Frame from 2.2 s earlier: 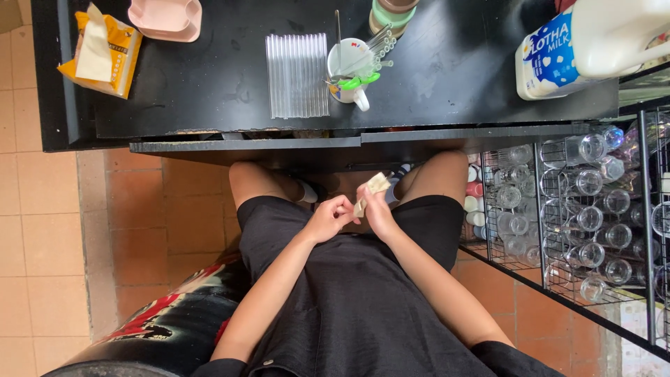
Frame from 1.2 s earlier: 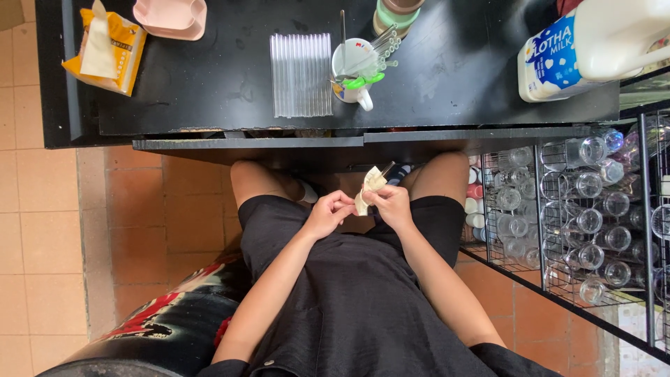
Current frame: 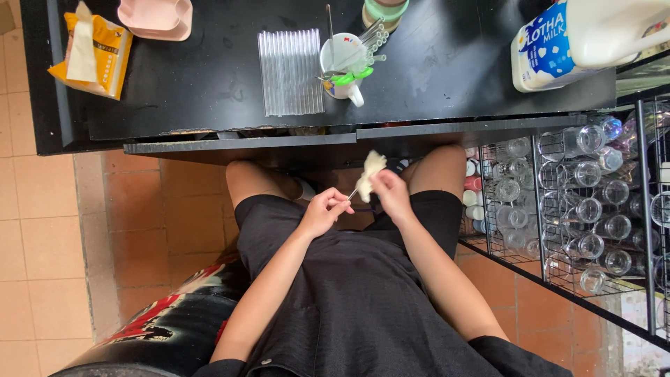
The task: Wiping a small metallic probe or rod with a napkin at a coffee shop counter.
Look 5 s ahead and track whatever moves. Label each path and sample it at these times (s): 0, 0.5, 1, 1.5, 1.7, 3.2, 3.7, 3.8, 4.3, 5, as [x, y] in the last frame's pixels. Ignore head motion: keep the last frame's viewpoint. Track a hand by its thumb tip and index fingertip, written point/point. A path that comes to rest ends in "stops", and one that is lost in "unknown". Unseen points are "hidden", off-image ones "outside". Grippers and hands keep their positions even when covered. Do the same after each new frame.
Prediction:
crumpled cream napkin: [370, 173] [390, 164] [356, 188] [384, 165] [390, 166] [383, 167] [379, 169] [379, 168] [378, 167] [370, 181]
clear glass straw: [364, 183] [368, 183] [363, 180] [366, 183] [367, 185] [261, 72] stops
clear glass straw: hidden hidden hidden hidden hidden hidden hidden hidden [330, 67] [375, 182]
left hand: [348, 203]/[347, 204] [348, 202]/[347, 203] [344, 202]/[344, 202] [348, 203]/[348, 203] [347, 204]/[347, 205] [268, 104]/[260, 99] [338, 70]/[330, 47] [356, 75]/[346, 53] [334, 89]/[330, 76] [341, 195]/[342, 195]
right hand: [380, 172]/[377, 172] [384, 172]/[382, 170] [357, 193]/[352, 186] [380, 177]/[377, 171] [387, 173]/[383, 165] [383, 173]/[379, 171] [381, 173]/[374, 170] [382, 173]/[374, 169] [379, 172]/[373, 169] [371, 189]/[366, 184]

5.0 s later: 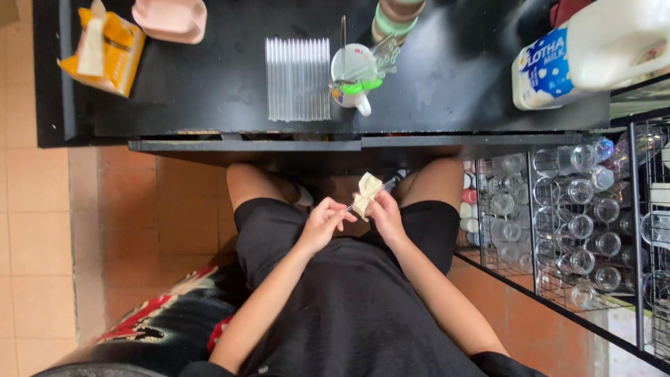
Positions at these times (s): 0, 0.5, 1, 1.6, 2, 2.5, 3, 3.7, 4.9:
crumpled cream napkin: [366, 194] [358, 195] [353, 198] [385, 180] [362, 190] [386, 177] [390, 177] [364, 188] [383, 179]
right hand: [367, 202]/[363, 196] [367, 196]/[364, 190] [360, 200]/[350, 182] [386, 178]/[378, 172] [374, 183]/[365, 179] [389, 176]/[382, 170] [393, 174]/[386, 169] [363, 192]/[355, 186] [378, 183]/[375, 179]

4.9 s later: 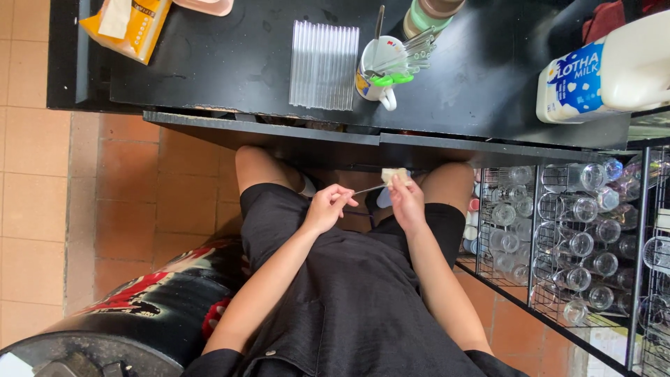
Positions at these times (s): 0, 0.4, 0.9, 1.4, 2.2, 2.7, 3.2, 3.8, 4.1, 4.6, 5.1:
crumpled cream napkin: [395, 176] [397, 173] [371, 185] [401, 174] [394, 171] [406, 169] [403, 170] [400, 172] [376, 181] [387, 174] [395, 171]
right hand: [390, 180]/[387, 176] [402, 175]/[398, 172] [372, 190]/[367, 184] [402, 175]/[400, 174] [396, 175]/[383, 176] [406, 172]/[399, 176] [403, 174]/[396, 176] [398, 176]/[393, 183] [377, 185]/[376, 194] [394, 177]/[388, 182] [396, 176]/[389, 176]

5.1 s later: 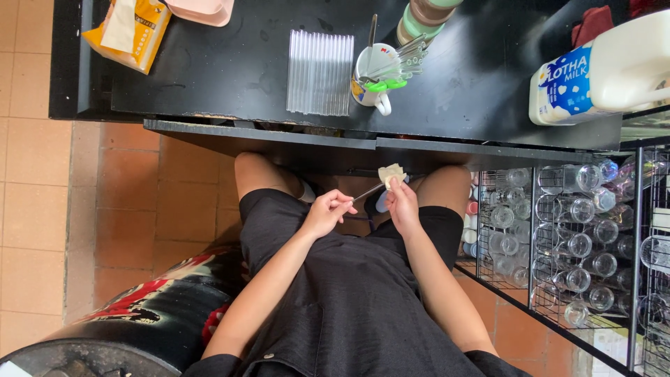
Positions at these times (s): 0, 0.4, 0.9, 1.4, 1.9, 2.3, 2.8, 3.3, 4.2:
crumpled cream napkin: [392, 174] [401, 172] [399, 173] [387, 176] [393, 175] [391, 175] [366, 191] [391, 175] [377, 185]
right hand: [393, 179]/[386, 179] [403, 175]/[396, 176] [402, 175]/[394, 175] [390, 180]/[385, 183] [395, 179]/[387, 179] [390, 179]/[383, 183] [376, 189]/[371, 194] [396, 179]/[388, 182] [377, 187]/[370, 191]

